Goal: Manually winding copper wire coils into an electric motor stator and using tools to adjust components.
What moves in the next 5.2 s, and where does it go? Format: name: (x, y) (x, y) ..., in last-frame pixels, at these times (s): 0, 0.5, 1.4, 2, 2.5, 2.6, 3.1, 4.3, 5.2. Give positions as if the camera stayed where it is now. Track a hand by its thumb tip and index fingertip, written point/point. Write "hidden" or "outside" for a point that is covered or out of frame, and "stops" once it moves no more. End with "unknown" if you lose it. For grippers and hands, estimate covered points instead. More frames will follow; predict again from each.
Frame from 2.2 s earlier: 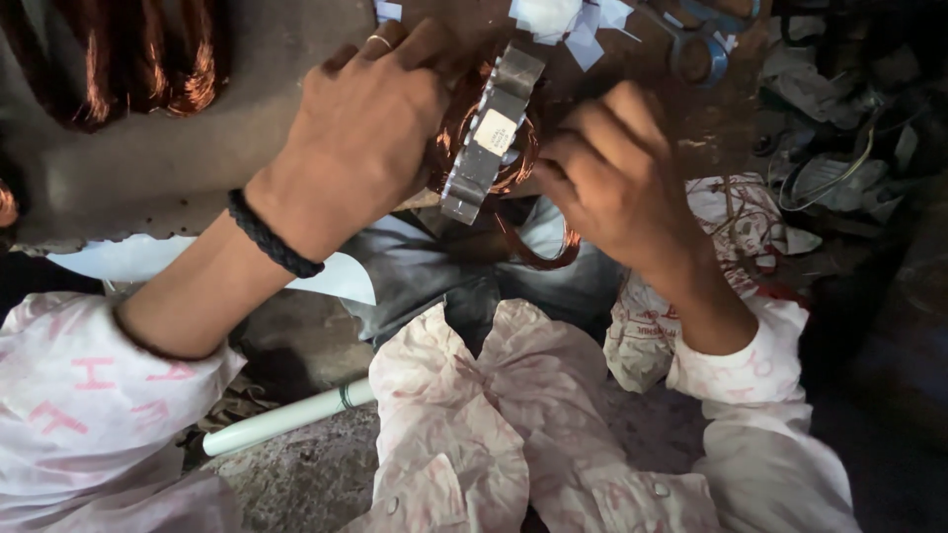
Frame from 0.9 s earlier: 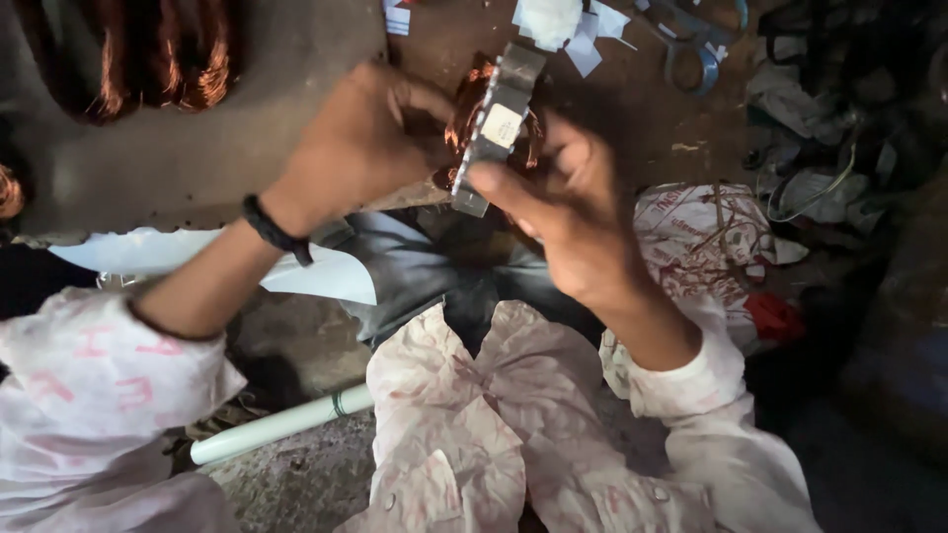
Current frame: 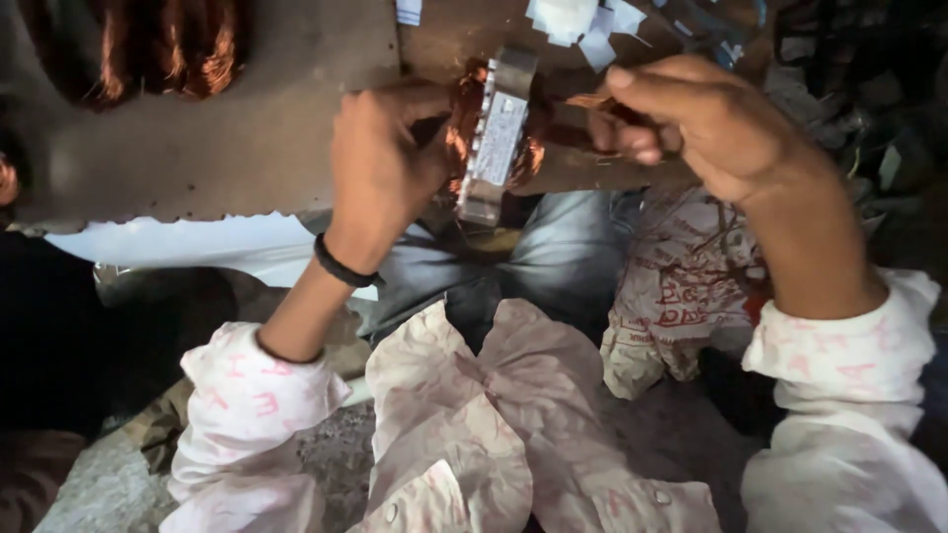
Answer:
left hand: (458, 133)/(455, 106) (455, 134)/(452, 110) (448, 125)/(437, 118) (451, 127)/(437, 121) (459, 174)/(463, 169) (473, 177)/(474, 176) (444, 147)/(460, 146) (428, 156)/(444, 129) (422, 157)/(430, 145)
right hand: (613, 88)/(595, 150) (545, 175)/(537, 160) (642, 139)/(626, 87) (557, 170)/(547, 166) (533, 196)/(534, 175) (534, 194)/(540, 178) (553, 158)/(550, 145) (537, 167)/(541, 135) (541, 168)/(551, 152)

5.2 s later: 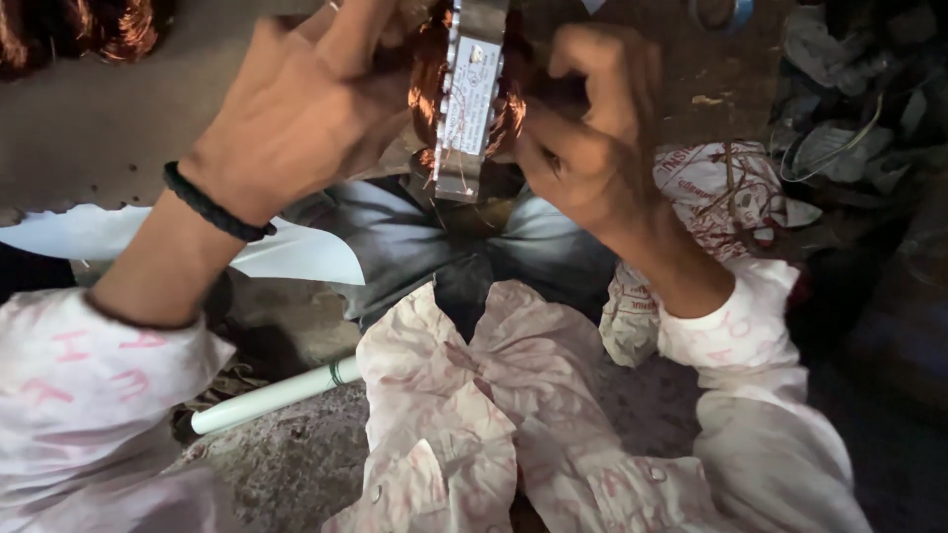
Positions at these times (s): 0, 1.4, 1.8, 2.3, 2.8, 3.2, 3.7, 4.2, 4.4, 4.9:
left hand: (380, 120)/(387, 105) (413, 108)/(421, 90) (393, 133)/(393, 121) (437, 201)/(392, 130) (436, 198)/(397, 124) (442, 196)/(401, 125) (442, 189)/(404, 124) (438, 192)/(402, 125) (444, 198)/(406, 124) (443, 188)/(402, 117)
right hand: (517, 125)/(525, 105) (512, 127)/(515, 92) (571, 112)/(557, 80) (565, 142)/(575, 129) (591, 143)/(577, 113) (601, 130)/(574, 103) (521, 115)/(513, 103) (509, 104)/(511, 98) (518, 108)/(514, 99) (503, 107)/(502, 90)

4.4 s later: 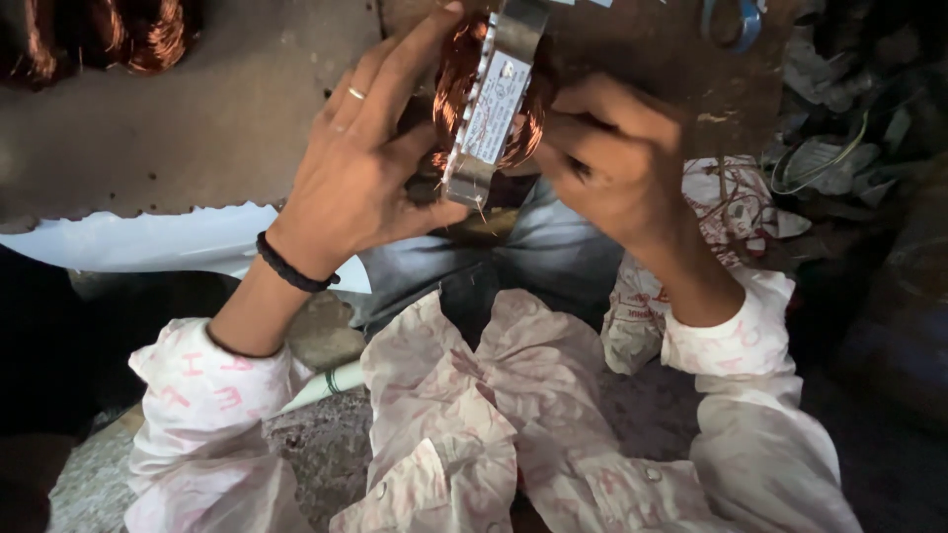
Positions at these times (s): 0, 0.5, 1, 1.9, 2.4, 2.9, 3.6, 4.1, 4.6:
motor stator with copper windings: (495, 104) (494, 98) (485, 114) (514, 52) (524, 28) (554, 34) (548, 47) stops
left hand: (464, 210)/(430, 139) (463, 200)/(427, 131) (507, 202)/(412, 92) (486, 80)/(450, 22) (537, 33)/outside (656, 59)/outside (634, 69)/outside (633, 66)/outside (620, 72)/outside
right hand: (539, 127)/(537, 119) (525, 126)/(526, 110) (524, 143)/(523, 129) (536, 114)/(537, 100) (532, 107)/(529, 92) (537, 211)/(521, 141) (495, 170)/(505, 144) (579, 129)/(571, 120) (546, 134)/(552, 135)

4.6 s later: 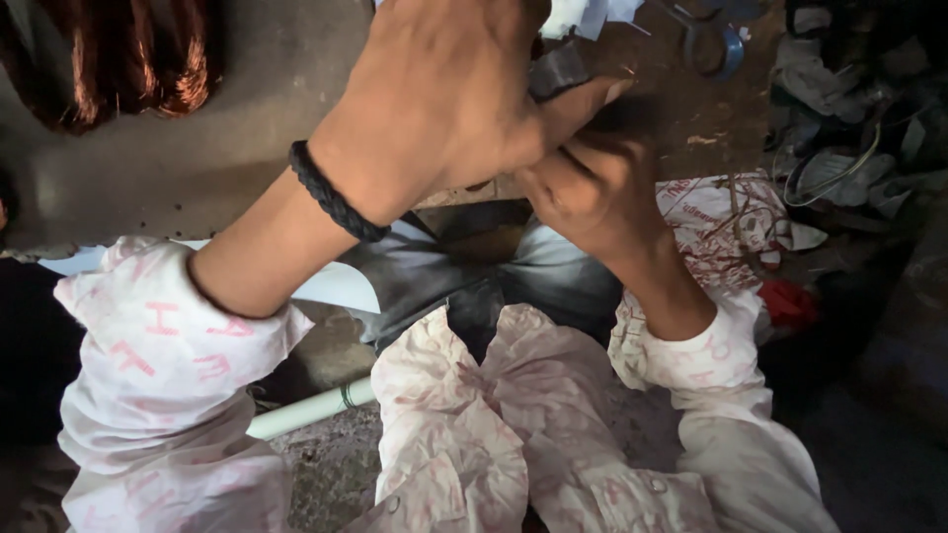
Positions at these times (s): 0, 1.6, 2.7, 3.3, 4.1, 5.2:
motor stator with copper windings: (521, 81) (501, 128) (487, 118) (481, 112) (487, 108) (490, 108)
left hand: (585, 96)/(531, 2) (461, 243)/(354, 167) (449, 196)/(436, 124) (452, 192)/(441, 120) (447, 129)/(450, 81) (467, 112)/(464, 87)
right hand: (529, 155)/(533, 155) (593, 160)/(635, 89) (549, 147)/(532, 131) (542, 196)/(531, 171) (541, 127)/(547, 103) (548, 154)/(528, 141)

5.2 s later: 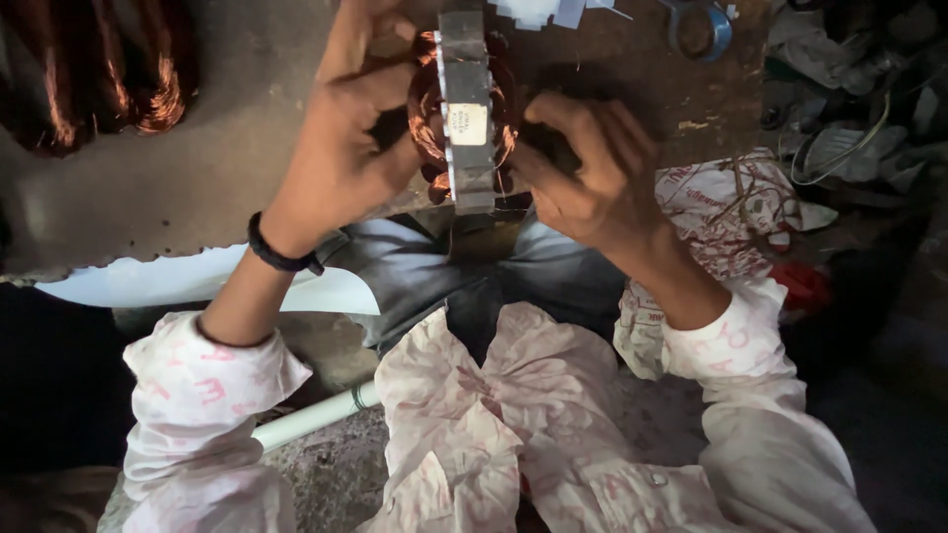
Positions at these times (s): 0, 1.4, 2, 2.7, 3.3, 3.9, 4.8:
motor stator with copper windings: (465, 114) (448, 119) (458, 120) (455, 131) (474, 132) (472, 126) (495, 133)
left hand: (441, 119)/(435, 96) (428, 131)/(417, 114) (405, 127)/(422, 90) (378, 155)/(394, 137) (396, 167)/(377, 151) (412, 141)/(401, 121) (414, 143)/(434, 122)
right hand: (529, 155)/(507, 143) (505, 126)/(502, 116) (511, 140)/(521, 128) (501, 153)/(507, 140) (549, 138)/(530, 138) (523, 139)/(513, 128) (535, 154)/(542, 144)

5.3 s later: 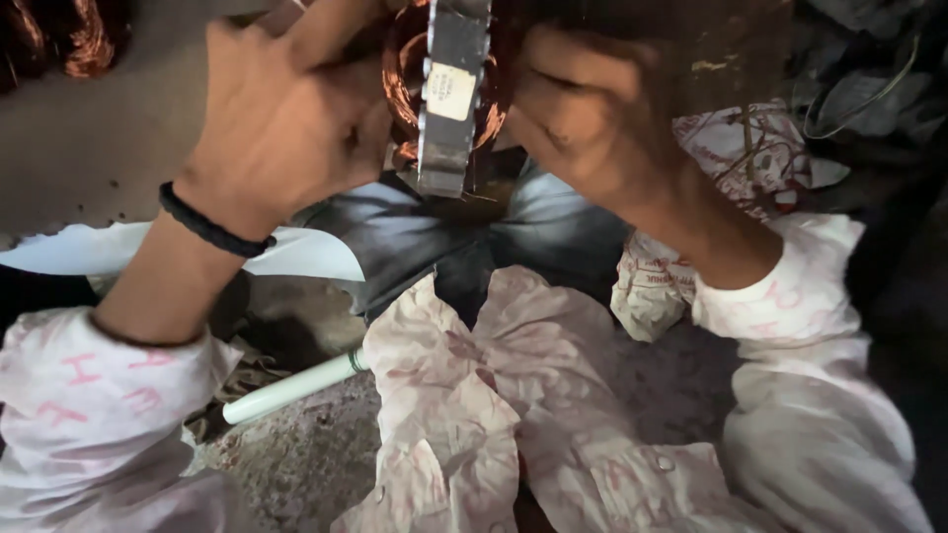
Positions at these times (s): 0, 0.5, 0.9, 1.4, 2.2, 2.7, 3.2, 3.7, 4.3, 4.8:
motor stator with copper windings: (450, 86) (440, 90) (460, 95) (459, 99) (444, 84) (441, 64) (455, 72) (459, 69) (465, 66) (468, 71)
left hand: (371, 111)/(371, 90) (365, 101)/(364, 82) (378, 132)/(378, 115) (389, 106)/(406, 61) (411, 194)/(386, 121) (404, 168)/(381, 81) (409, 174)/(390, 83) (425, 162)/(391, 89) (413, 167)/(392, 95) (416, 164)/(398, 100)
right hand: (508, 103)/(509, 91) (511, 103)/(516, 86) (514, 107)/(510, 90) (519, 114)/(541, 113) (526, 145)/(524, 125) (558, 200)/(561, 168) (500, 100)/(497, 88) (478, 93)/(474, 73) (485, 82)/(487, 68) (475, 97)/(475, 78)

